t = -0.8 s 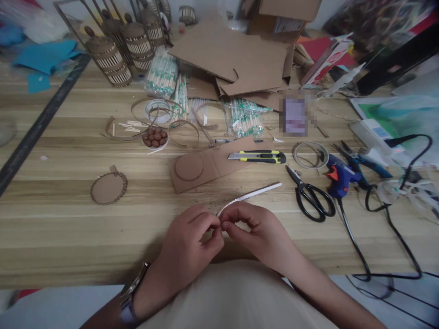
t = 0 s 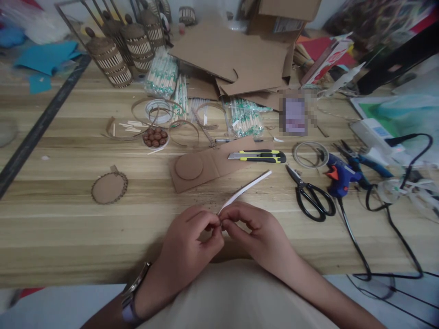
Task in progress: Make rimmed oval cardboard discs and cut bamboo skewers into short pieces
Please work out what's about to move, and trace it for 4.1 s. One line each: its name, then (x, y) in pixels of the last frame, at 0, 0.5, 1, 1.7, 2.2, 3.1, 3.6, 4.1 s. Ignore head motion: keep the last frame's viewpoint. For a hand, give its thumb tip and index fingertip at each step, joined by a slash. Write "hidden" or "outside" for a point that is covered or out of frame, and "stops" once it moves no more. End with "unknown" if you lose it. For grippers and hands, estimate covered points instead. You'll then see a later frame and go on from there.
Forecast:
long narrow cardboard strip: (239, 194) (235, 191) (235, 190) (235, 181) (232, 198) (263, 120) outside (274, 169)
white tape backing strip: (241, 192) (237, 190) (236, 188) (235, 180) (232, 197) (263, 118) outside (276, 167)
left hand: (211, 223)/(218, 234) (212, 227)/(221, 238) (213, 226)/(222, 236) (219, 223)/(217, 228) (195, 220)/(197, 228) (242, 207)/(239, 225) (393, 268)/(423, 311) (253, 213)/(255, 232)
right hand: (227, 221)/(220, 229) (226, 224)/(220, 227) (227, 224)/(223, 230) (223, 222)/(218, 227) (226, 209)/(223, 193) (238, 172)/(220, 181) unknown

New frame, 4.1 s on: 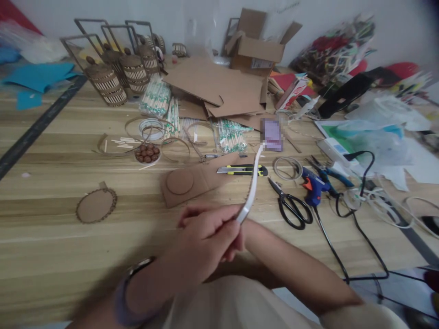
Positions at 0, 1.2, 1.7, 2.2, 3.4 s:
long narrow cardboard strip: (254, 183) (253, 185) (250, 189) (235, 199) (227, 199)
white tape backing strip: (255, 181) (253, 184) (250, 188) (236, 198) (228, 199)
left hand: (238, 223)/(241, 241) (211, 222)/(207, 227) (208, 221)/(204, 228) (206, 225)/(203, 230) (206, 236)/(207, 245)
right hand: (200, 219)/(200, 221) (218, 207)/(218, 210) (217, 208)/(215, 207) (221, 222)/(214, 230) (217, 227)/(213, 239)

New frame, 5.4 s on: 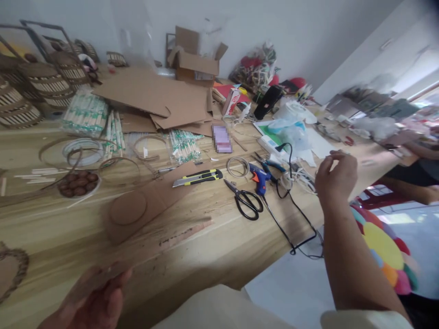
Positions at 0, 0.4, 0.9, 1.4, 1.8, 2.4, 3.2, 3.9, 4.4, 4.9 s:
long narrow cardboard strip: hidden hidden hidden (166, 239) (164, 242) (172, 236) (201, 220) (200, 223) (198, 228) (194, 226)
white tape backing strip: hidden hidden hidden (157, 246) (174, 234) hidden hidden hidden hidden hidden
plain oval cardboard disc: (128, 208) (128, 208) (128, 208) (128, 208) (128, 208) (128, 208) (128, 208) (114, 237) (109, 279) outside
right hand: (327, 159)/(322, 155) (287, 174)/(285, 176) unknown

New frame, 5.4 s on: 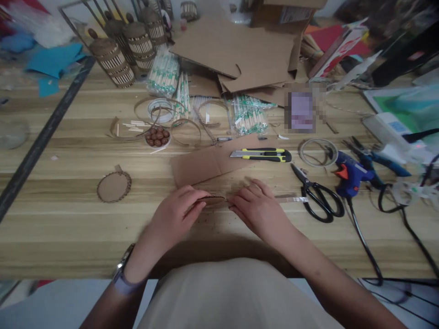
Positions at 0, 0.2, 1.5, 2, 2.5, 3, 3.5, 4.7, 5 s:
long narrow cardboard strip: (254, 201) (254, 201) (256, 204) (254, 207) (253, 207) (254, 207) (235, 214) (279, 187) (281, 186)
plain oval cardboard disc: (208, 198) (209, 200) (215, 204) (215, 203) (216, 203) (216, 202) (215, 193) (204, 191) (209, 196)
left hand: (202, 200)/(209, 198) (203, 201)/(212, 199) (200, 204)/(212, 201) (199, 206)/(200, 207) (200, 206)/(200, 208) (205, 206)/(202, 208) (218, 196)/(216, 195) (205, 190)/(206, 193) (210, 195)/(212, 196)
right hand: (231, 203)/(231, 203) (231, 202)/(232, 204) (225, 203)/(224, 206) (229, 202)/(230, 205) (230, 202)/(233, 208) (231, 202)/(234, 207) (234, 198)/(229, 192) (234, 198)/(235, 196) (234, 202)/(236, 199)

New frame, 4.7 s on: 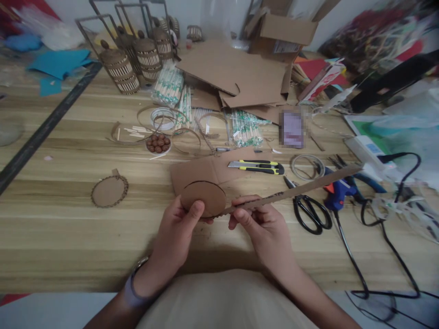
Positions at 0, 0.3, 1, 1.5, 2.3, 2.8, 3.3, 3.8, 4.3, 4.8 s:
long narrow cardboard strip: (274, 197) (276, 197) (266, 200) (260, 201) (259, 206) (257, 206) (251, 211) (244, 216) (239, 211) (237, 216)
plain oval cardboard disc: (203, 198) (208, 204) (214, 208) (208, 207) (201, 206) (207, 211) (210, 214) (214, 219) (207, 206) (206, 209)
left hand: (205, 198)/(205, 201) (209, 203)/(210, 204) (219, 212)/(211, 193) (218, 210)/(216, 202) (212, 207)/(207, 199) (217, 215)/(216, 206) (222, 220)/(220, 210) (224, 225)/(220, 215) (219, 207)/(215, 201) (220, 211)/(215, 203)
right hand: (233, 207)/(233, 205) (232, 210)/(234, 208) (224, 219)/(229, 229) (236, 214)/(234, 210) (237, 217)/(236, 215) (235, 218)/(237, 215) (233, 221)/(235, 219) (230, 227)/(238, 236) (222, 219)/(226, 224) (239, 212)/(240, 210)

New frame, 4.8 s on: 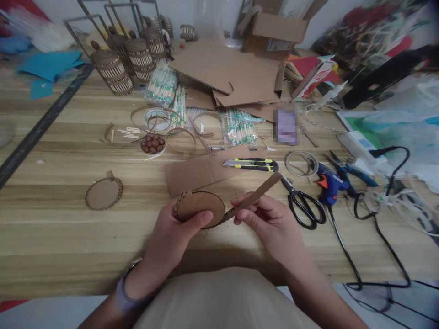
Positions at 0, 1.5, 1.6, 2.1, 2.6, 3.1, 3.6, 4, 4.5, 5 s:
long narrow cardboard strip: (230, 214) (233, 217) (232, 218) (205, 219) (208, 231) (206, 235) (205, 235) (204, 235) (198, 238) (212, 225)
plain oval cardboard disc: (200, 208) hidden (208, 221) (209, 228) (210, 237) (208, 240) (207, 239) (207, 241) (205, 252) (200, 229)
right hand: (231, 209)/(233, 208) (225, 222)/(238, 234) (224, 223)/(236, 233) (229, 219)/(229, 213) (230, 230)/(219, 227) (228, 237)/(217, 236) (227, 239)/(221, 244) (222, 244)/(216, 245) (219, 233)/(219, 233) (217, 226)/(214, 220)

